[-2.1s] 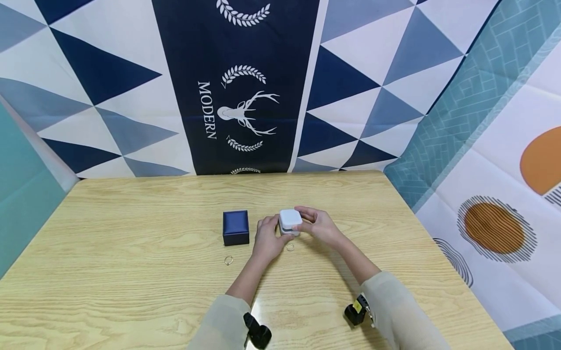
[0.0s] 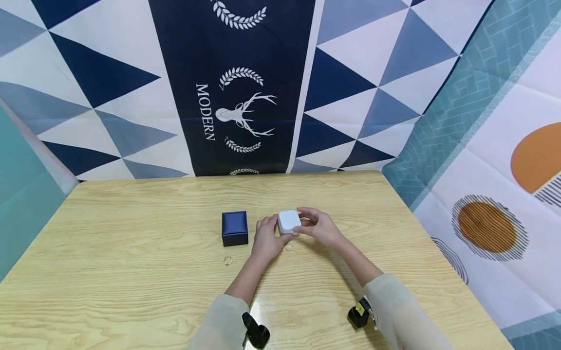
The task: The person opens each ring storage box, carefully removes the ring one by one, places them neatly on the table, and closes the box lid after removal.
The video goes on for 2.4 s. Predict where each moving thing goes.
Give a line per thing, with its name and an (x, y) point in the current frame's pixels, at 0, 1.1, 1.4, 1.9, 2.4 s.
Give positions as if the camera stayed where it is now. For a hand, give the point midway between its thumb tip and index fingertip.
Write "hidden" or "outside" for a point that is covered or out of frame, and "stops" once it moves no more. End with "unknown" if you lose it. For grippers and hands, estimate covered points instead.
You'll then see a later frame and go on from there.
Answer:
left hand: (295, 224) (292, 225) (293, 227) (292, 233) (286, 239)

